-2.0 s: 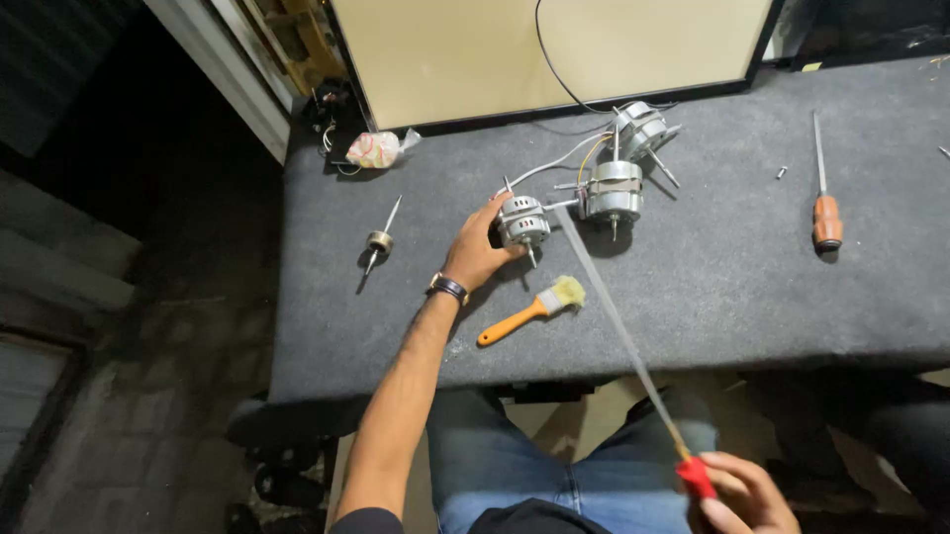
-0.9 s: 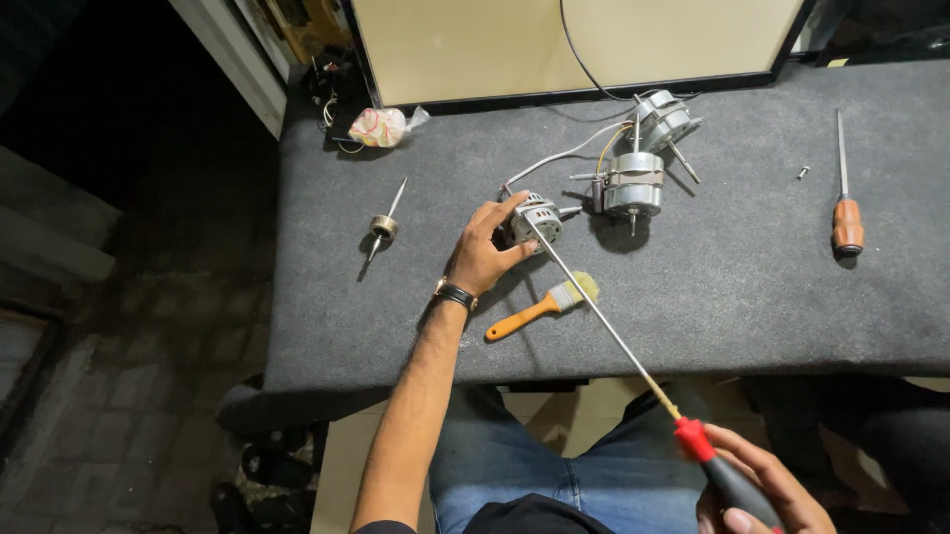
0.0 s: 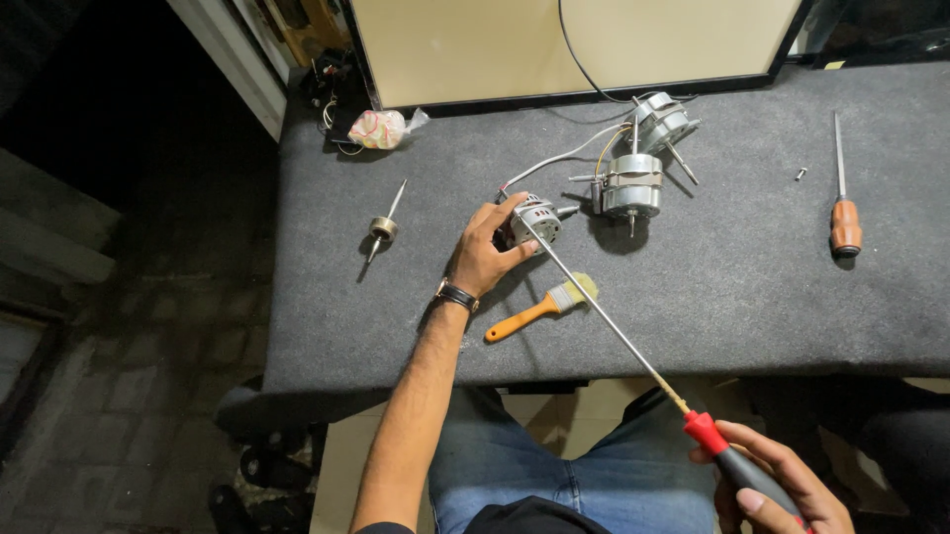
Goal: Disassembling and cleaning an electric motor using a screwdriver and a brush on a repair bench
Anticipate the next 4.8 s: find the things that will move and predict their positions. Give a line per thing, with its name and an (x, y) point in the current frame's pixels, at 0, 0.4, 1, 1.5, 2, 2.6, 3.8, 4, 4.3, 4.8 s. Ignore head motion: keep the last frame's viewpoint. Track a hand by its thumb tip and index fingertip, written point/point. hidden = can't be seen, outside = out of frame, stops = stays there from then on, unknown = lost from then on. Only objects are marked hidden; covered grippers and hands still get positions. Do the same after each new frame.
long screwdriver with red and black handle: (665, 387) (665, 382) (681, 357) (695, 350) (698, 352) (696, 353) (709, 339) (702, 346) stops
left hand: (533, 248)/(526, 198) (534, 245)/(525, 200) (531, 243)/(522, 198) (533, 244)/(522, 198) (535, 246)/(506, 210) (537, 243)/(511, 209) (538, 243)/(505, 210) (537, 242)/(508, 208) stops
right hand: (743, 495)/(721, 425) (729, 481)/(710, 421) (762, 447)/(760, 371) (767, 436)/(836, 416) (777, 449)/(872, 412) (777, 448)/(874, 410) (813, 425)/(852, 373) (802, 429)/(870, 413) (783, 441)/(902, 394) (790, 440)/(887, 407)

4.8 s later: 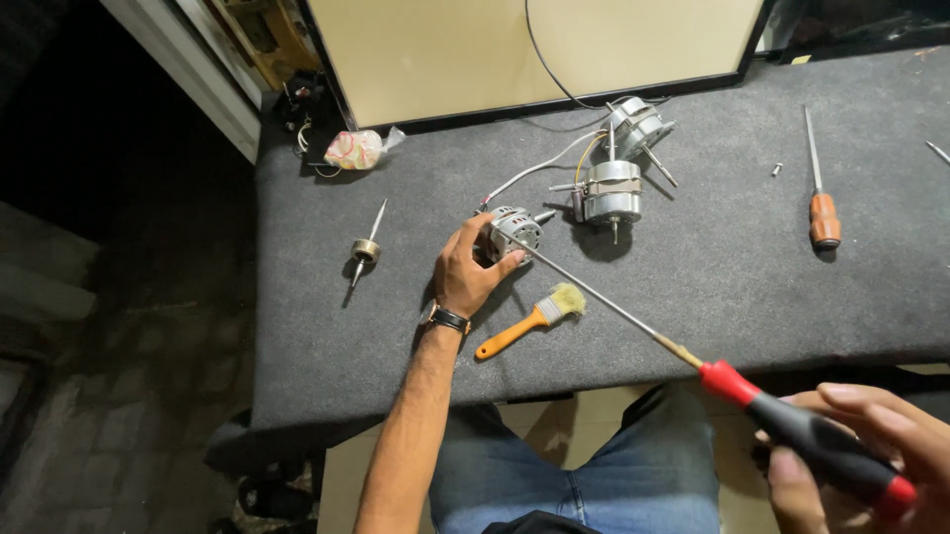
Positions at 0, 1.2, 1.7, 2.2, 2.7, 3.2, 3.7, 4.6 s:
long screwdriver with red and black handle: (690, 359) (683, 357) (685, 360) (690, 356) (719, 371) (779, 317) (789, 261) (767, 260)
left hand: (521, 254)/(493, 219) (519, 255)/(492, 221) (521, 256)/(484, 212) (520, 256)/(489, 220) (519, 256)/(490, 220) (486, 239)/(491, 222) (474, 235)/(479, 233) (489, 261)/(487, 281)
right hand: (786, 450)/(878, 414) (737, 484)/(848, 413) (758, 451)/(849, 424) (779, 446)/(832, 419) (930, 486)/(896, 457) (889, 408)/(893, 399) (816, 340)/(817, 334) (784, 334)/(802, 338)

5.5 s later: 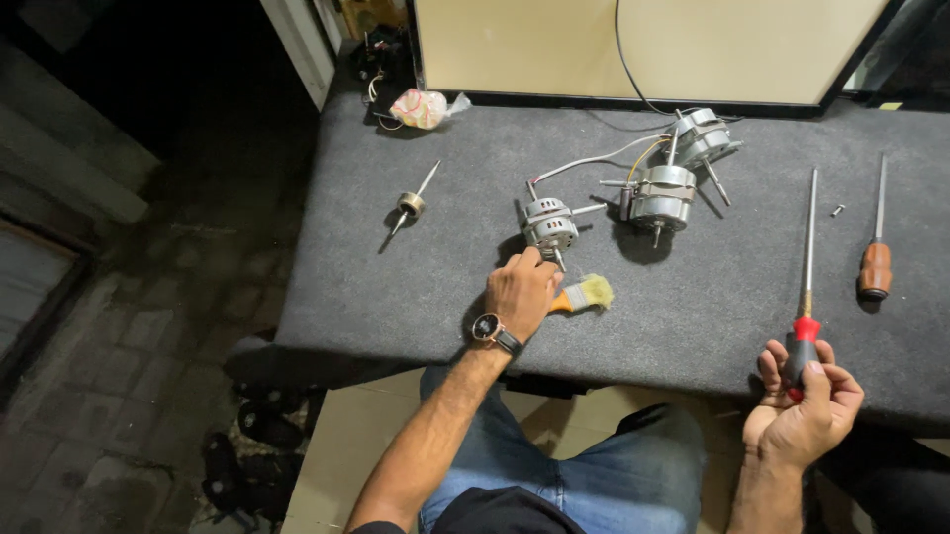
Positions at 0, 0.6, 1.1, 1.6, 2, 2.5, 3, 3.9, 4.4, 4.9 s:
long screwdriver with red and black handle: (807, 292) (804, 295) (804, 296) (806, 297) (820, 310) (725, 355) (652, 390) (655, 388) (645, 383) (656, 384)
small vented silver motor: (551, 224) (551, 224) (561, 224) (542, 225) (530, 224) (539, 222) stops
left hand: (555, 276)/(550, 279) (446, 239)/(439, 238) (567, 235)/(564, 209) (550, 237)/(533, 194) (534, 247)/(522, 194) (550, 242)/(543, 205) (550, 243)/(543, 205) (551, 241)/(545, 205) (553, 239)/(545, 204) (553, 244)/(552, 208)
right hand: (808, 368)/(824, 374) (806, 367)/(823, 373) (803, 365)/(821, 375) (801, 361)/(818, 369) (825, 401)/(834, 368) unknown

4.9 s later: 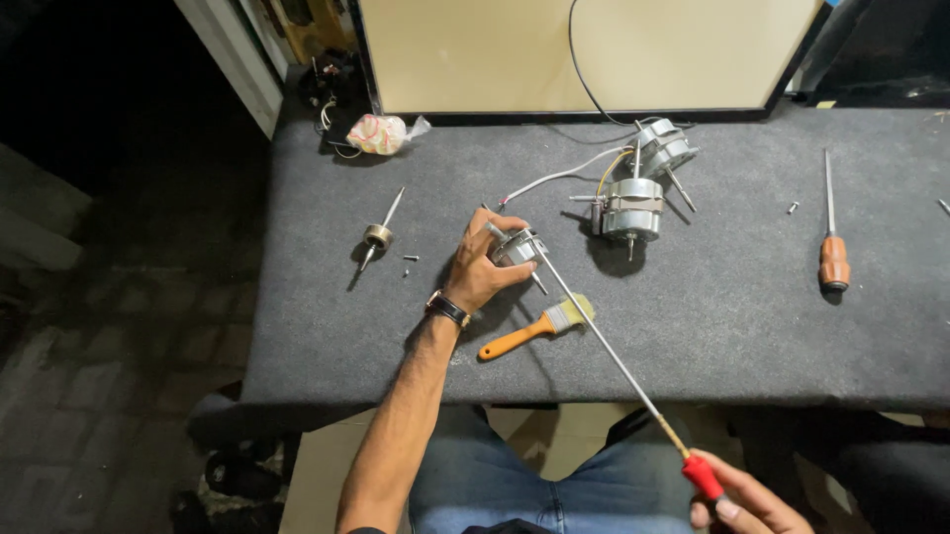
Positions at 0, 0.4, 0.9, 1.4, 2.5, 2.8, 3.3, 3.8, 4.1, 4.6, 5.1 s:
long screwdriver with red and black handle: (644, 398) (654, 394) (674, 389) (675, 386) (703, 374) (701, 380) (705, 371) (700, 379) (696, 382) (684, 366) (679, 368)
left hand: (528, 268)/(524, 232) (529, 264)/(522, 229) (525, 261)/(516, 228) (524, 258)/(512, 226) (520, 257)/(506, 214) (520, 256)/(506, 220) (521, 258)/(500, 215) (522, 259)/(506, 213) (520, 262)/(508, 217) (527, 261)/(508, 210) (541, 252)/(516, 219)
right hand: (728, 509)/(705, 458) (720, 496)/(693, 456) (790, 497)/(793, 458) (793, 478)/(801, 464) (811, 466)/(817, 419) (801, 478)/(840, 422) (807, 475)/(853, 432) (804, 480)/(870, 441) (792, 479)/(852, 443) (766, 475)/(791, 428) (755, 477)/(777, 439)

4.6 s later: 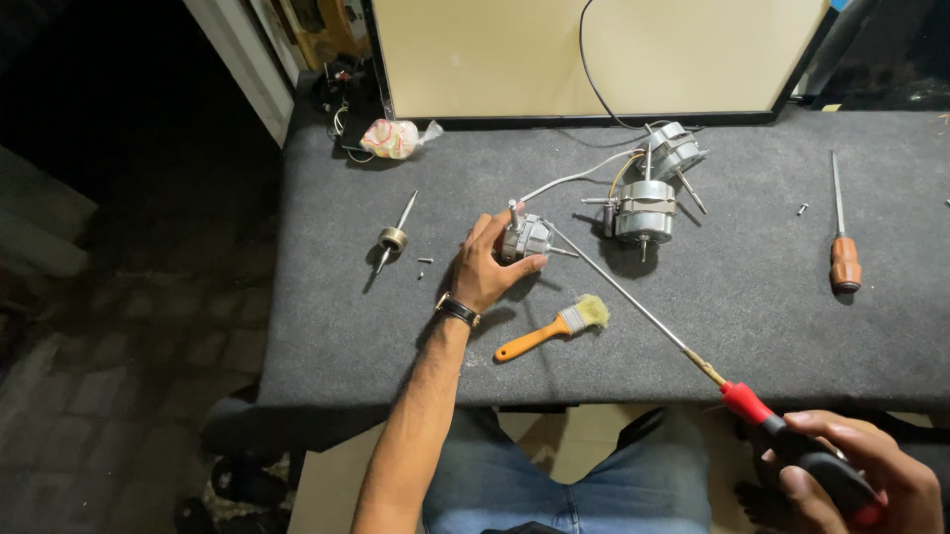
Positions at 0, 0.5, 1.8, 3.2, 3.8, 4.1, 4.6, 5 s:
long screwdriver with red and black handle: (702, 365) (697, 367) (651, 312) (665, 320) (665, 320) (665, 320) (665, 320) (650, 316)
small vented silver motor: (525, 239) (530, 239) (539, 262) (538, 269) (542, 276) (543, 275) (536, 277) (520, 267)
left hand: (542, 262)/(523, 211) (557, 253)/(531, 220) (554, 284)/(544, 238) (540, 259)/(539, 253) (544, 260)/(537, 254) (541, 260)/(535, 253) (545, 256)/(539, 249) (512, 235)/(505, 242)
right hand: (789, 471)/(814, 424) (778, 474)/(800, 434) (684, 337)/(684, 332) (556, 265)/(557, 263) (556, 267)/(560, 268) (555, 269)/(560, 270) (551, 275)/(552, 274) (673, 348)/(696, 318)

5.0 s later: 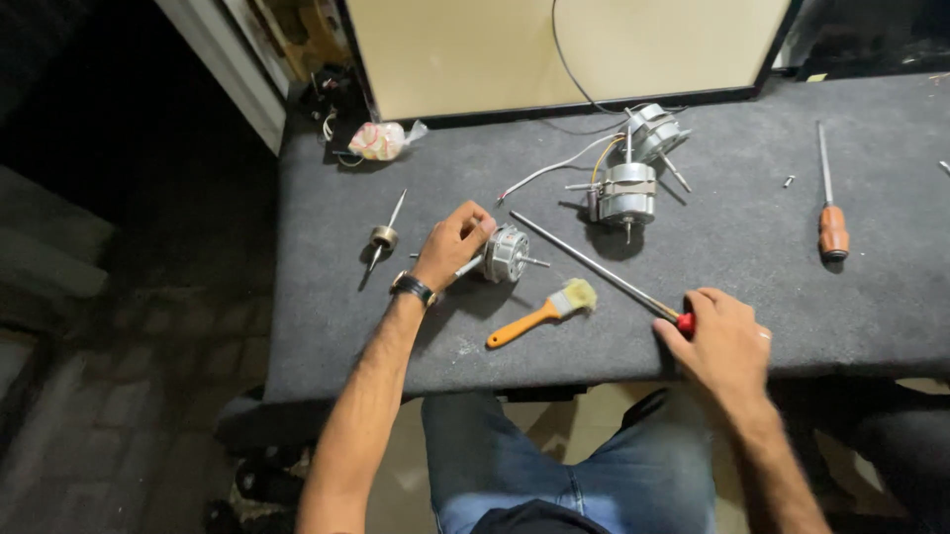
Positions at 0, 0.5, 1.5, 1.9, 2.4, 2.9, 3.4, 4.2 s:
long screwdriver with red and black handle: (635, 294) (758, 339) (696, 356) (697, 355) (696, 346) (699, 354) (700, 357) (590, 332)
short silver screw: hidden hidden hidden hidden hidden (524, 250) (527, 239) (429, 250)
left hand: (493, 223)/(488, 230) (487, 236)/(490, 238) (502, 233)/(495, 244) (493, 242)/(502, 242) (494, 230)/(489, 237) (488, 233)/(481, 237) (470, 227)/(466, 239) (422, 242)/(442, 246)
right hand: (658, 323)/(679, 292) (783, 395)/(774, 382) (751, 402)/(758, 372) (754, 407)/(752, 378) (752, 393)/(749, 362) (760, 408)/(759, 373) (758, 416)/(764, 381) (647, 381)/(644, 353)

